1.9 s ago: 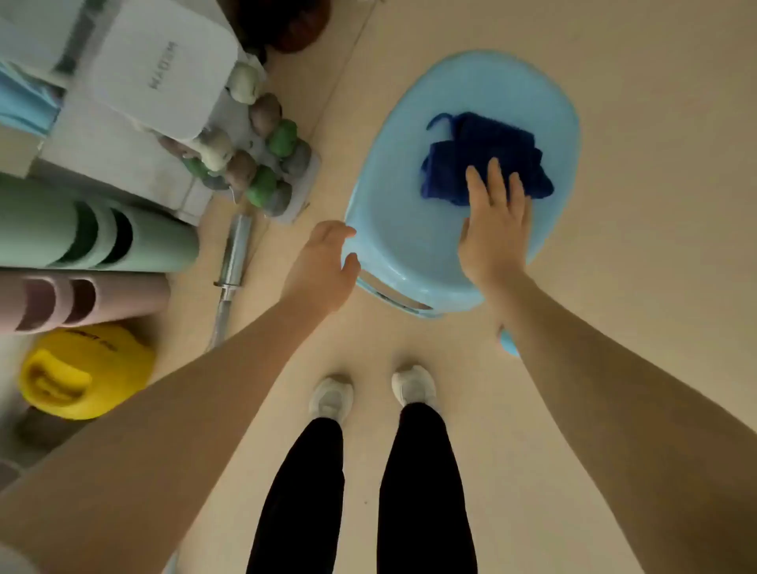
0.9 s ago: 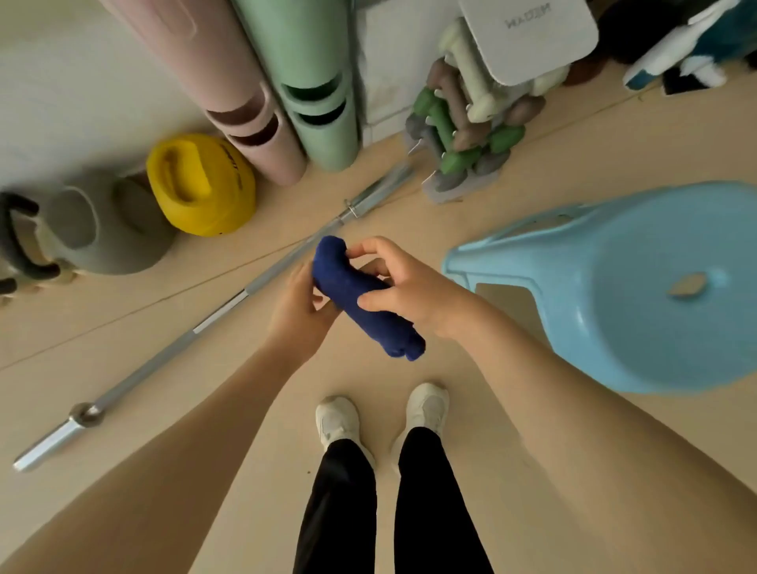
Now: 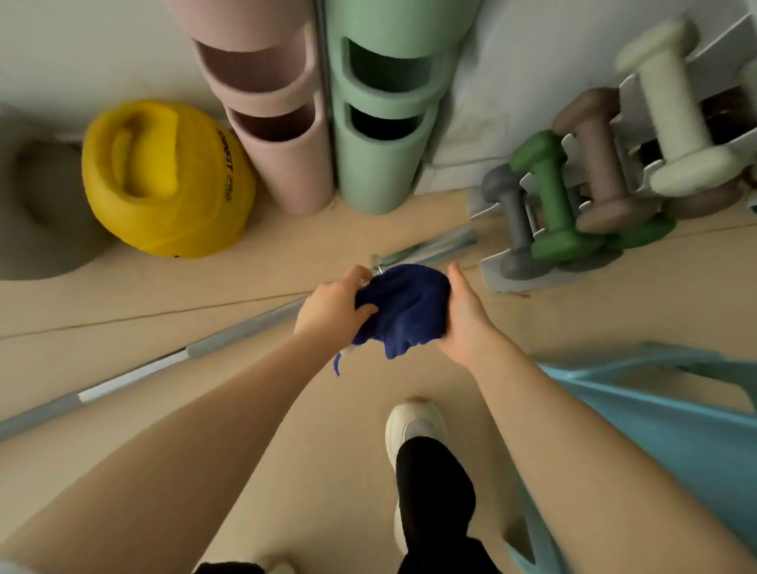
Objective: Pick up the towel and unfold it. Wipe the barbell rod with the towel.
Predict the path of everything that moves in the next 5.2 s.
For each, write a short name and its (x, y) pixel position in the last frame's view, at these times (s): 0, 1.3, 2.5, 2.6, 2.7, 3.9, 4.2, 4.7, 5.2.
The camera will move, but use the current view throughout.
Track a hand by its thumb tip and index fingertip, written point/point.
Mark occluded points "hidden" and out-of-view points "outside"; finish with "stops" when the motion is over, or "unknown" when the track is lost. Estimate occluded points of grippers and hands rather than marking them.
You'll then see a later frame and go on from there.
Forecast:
dark blue towel: (403, 308) (460, 238) (450, 239) (462, 235) (464, 234) (449, 240) (461, 239) (422, 258) (444, 246)
left hand: (369, 303)/(367, 275) (383, 276)/(377, 251) (390, 278)/(375, 249) (390, 278)/(376, 250) (389, 278)/(375, 250) (393, 285)/(379, 260) (392, 286)/(378, 263) (390, 282)/(377, 260) (390, 280)/(375, 260)
right hand: (447, 263)/(404, 283) (439, 250)/(442, 238) (427, 268)/(426, 250) (448, 256)/(449, 238) (455, 247)/(460, 233) (417, 250)/(425, 250) (459, 231)/(471, 227) (407, 260)/(424, 251) (438, 240)/(456, 243)

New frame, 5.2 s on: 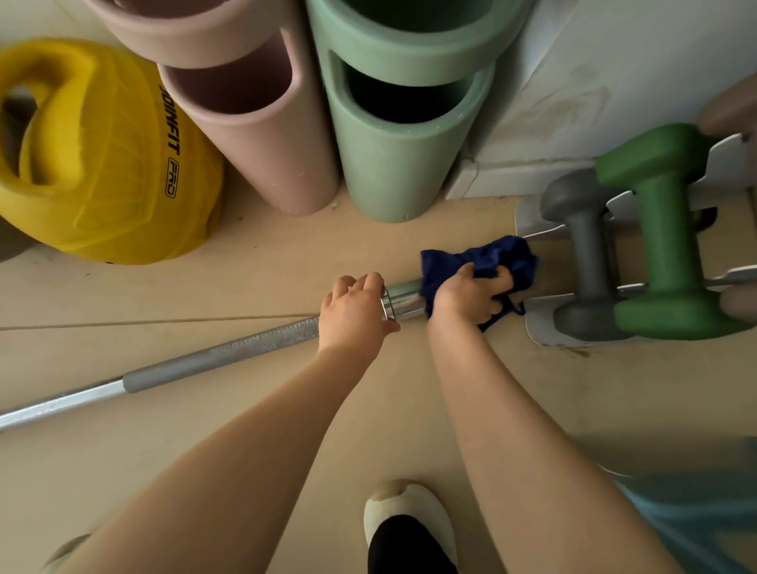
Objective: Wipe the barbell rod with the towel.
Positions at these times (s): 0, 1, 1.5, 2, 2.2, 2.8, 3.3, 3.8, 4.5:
dark blue towel: (477, 275) (478, 282) (484, 303) (453, 304) (478, 293) (466, 304) (471, 307) (419, 334) (357, 342)
steel barbell rod: (63, 402) (69, 409) (82, 429) (64, 429) (64, 426) (56, 423) (53, 434) (34, 439) (46, 422)
left hand: (396, 315)/(379, 285) (399, 335)/(383, 295) (413, 340)/(394, 281) (403, 328)/(384, 286) (407, 325)/(396, 285) (403, 327)/(391, 276) (397, 329)/(381, 275) (210, 366)/(207, 332) (186, 407)/(176, 357)
right hand: (469, 266)/(494, 270) (449, 283)/(453, 273) (464, 295)/(474, 290) (401, 307)/(401, 294) (485, 264)/(492, 256) (433, 281)/(436, 278) (453, 291)/(458, 284) (447, 281)/(451, 273) (351, 314)/(359, 299)

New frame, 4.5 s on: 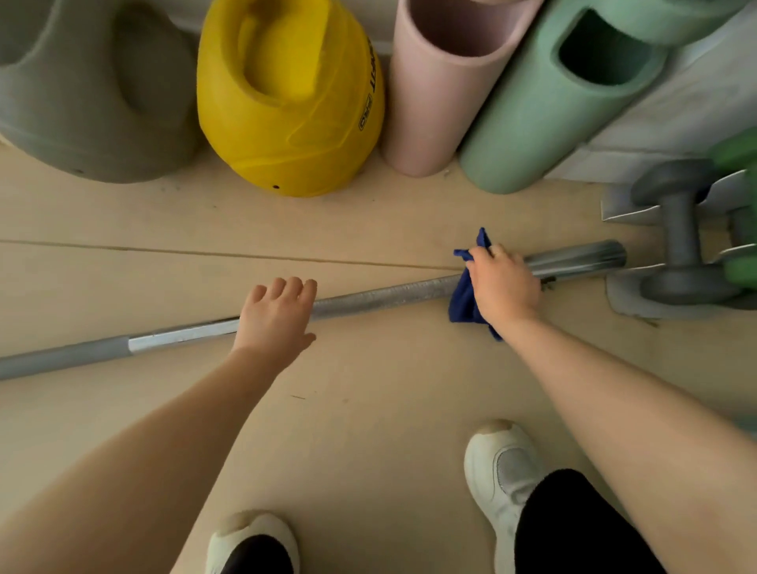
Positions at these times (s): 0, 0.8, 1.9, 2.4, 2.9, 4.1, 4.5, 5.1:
dark blue towel: (475, 290) (394, 312) (457, 302) (401, 303) (430, 297) (420, 284) (403, 276) (335, 298)
steel barbell rod: (192, 333) (190, 332) (191, 330) (192, 328) (193, 322) (194, 312) stops
left hand: (310, 336)/(304, 290) (293, 327)/(289, 307) (293, 318)/(287, 302) (294, 315)/(289, 300) (292, 306)/(289, 295) (247, 307)/(245, 291) (246, 302)/(246, 302) (251, 325)/(246, 315)
right hand: (478, 262)/(478, 253) (378, 310)/(364, 286) (471, 268)/(461, 261) (397, 284)/(390, 274) (414, 307)/(399, 269) (405, 289)/(398, 255) (415, 279)/(399, 256) (341, 282)/(335, 270)

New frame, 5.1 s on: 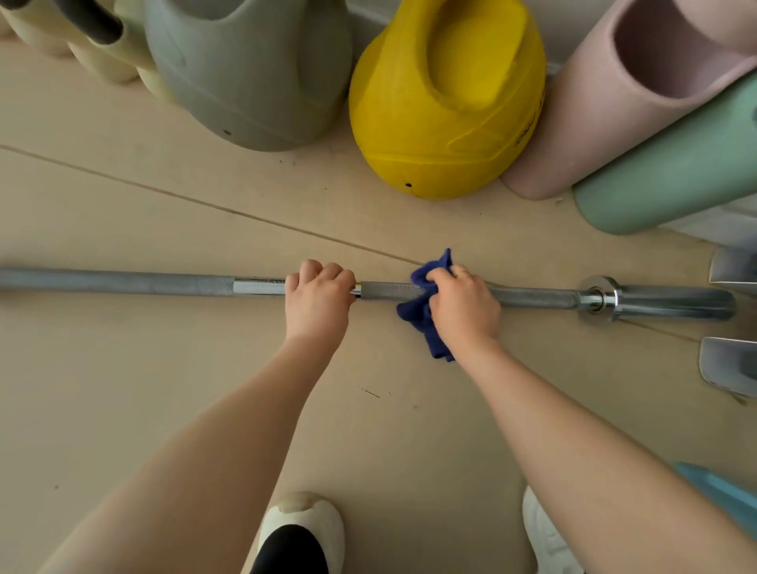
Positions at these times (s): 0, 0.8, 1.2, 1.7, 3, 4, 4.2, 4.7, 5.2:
dark blue towel: (431, 305) (425, 276) (483, 305) (509, 310) (478, 299) (484, 296) (470, 292) (439, 288) (427, 284)
steel barbell rod: (297, 288) (297, 286) (298, 277) (302, 281) (300, 288) (297, 284) (298, 280) (301, 260) (299, 258)
left hand: (341, 313)/(342, 303) (333, 308)/(344, 302) (330, 295)/(342, 286) (423, 286)/(416, 256) (366, 337)/(371, 305) (343, 294)/(353, 272) (347, 322)/(346, 298) (363, 261)/(359, 255) (360, 257)/(359, 251)
right hand: (443, 291)/(434, 277) (427, 280)/(416, 263) (500, 292)/(491, 269) (527, 294)/(509, 266) (438, 296)/(419, 267) (491, 300)/(486, 273) (476, 289)/(470, 270) (456, 273)/(452, 256) (439, 276)/(436, 252)

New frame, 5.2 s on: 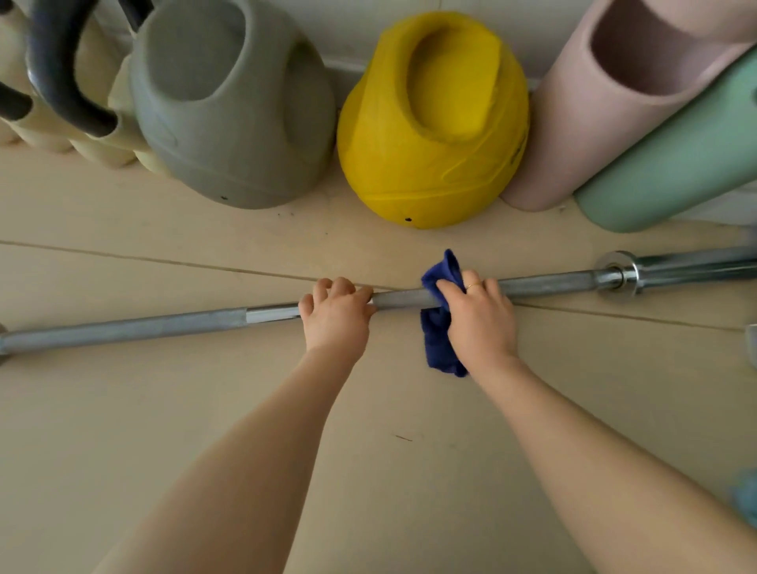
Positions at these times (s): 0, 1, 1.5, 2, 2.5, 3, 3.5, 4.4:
dark blue towel: (444, 315) (517, 341) (555, 358) (509, 370) (444, 383) (397, 371) (386, 375) (490, 364)
steel barbell rod: (310, 308) (311, 359) (314, 380) (316, 386) (311, 392) (313, 397) (313, 386) (310, 361)
left hand: (371, 297)/(368, 290) (438, 345)/(428, 308) (437, 361)/(433, 343) (431, 363)/(436, 344) (419, 373)/(407, 338) (366, 404)/(358, 386) (358, 388)/(353, 369) (360, 388)/(391, 348)
right hand: (455, 304)/(447, 281) (538, 335)/(522, 316) (579, 342)/(562, 330) (522, 346)/(504, 336) (446, 375)/(441, 342) (391, 386)/(389, 374) (374, 379)/(369, 366) (508, 347)/(503, 325)

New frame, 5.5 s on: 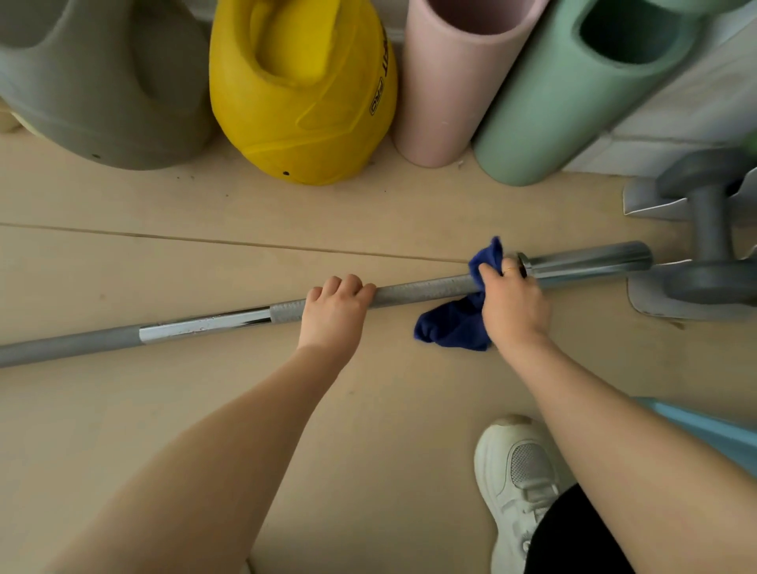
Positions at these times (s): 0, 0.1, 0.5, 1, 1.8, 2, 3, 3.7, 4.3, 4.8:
dark blue towel: (467, 305) (454, 305) (461, 305) (412, 303) (299, 310) (351, 326) (381, 283) (351, 262) (225, 276) (248, 285)
steel barbell rod: (206, 324) (206, 325) (205, 327) (202, 327) (206, 325) (205, 314) (198, 292) (197, 281) (205, 285) (206, 283)
left hand: (342, 307)/(367, 277) (342, 311)/(365, 280) (338, 306)/(365, 280) (286, 312)/(288, 280) (276, 353)/(268, 335) (268, 311)/(271, 300) (253, 318)/(259, 291) (274, 291)/(256, 237) (108, 303)/(115, 284) (109, 289)/(126, 279)
right hand: (499, 283)/(494, 266) (470, 287)/(463, 272) (479, 292)/(470, 268) (416, 296)/(417, 284) (295, 325)/(284, 288) (359, 315)/(348, 274) (388, 290)/(369, 244) (347, 265)/(347, 257) (228, 286)/(213, 259) (237, 272)/(250, 262)

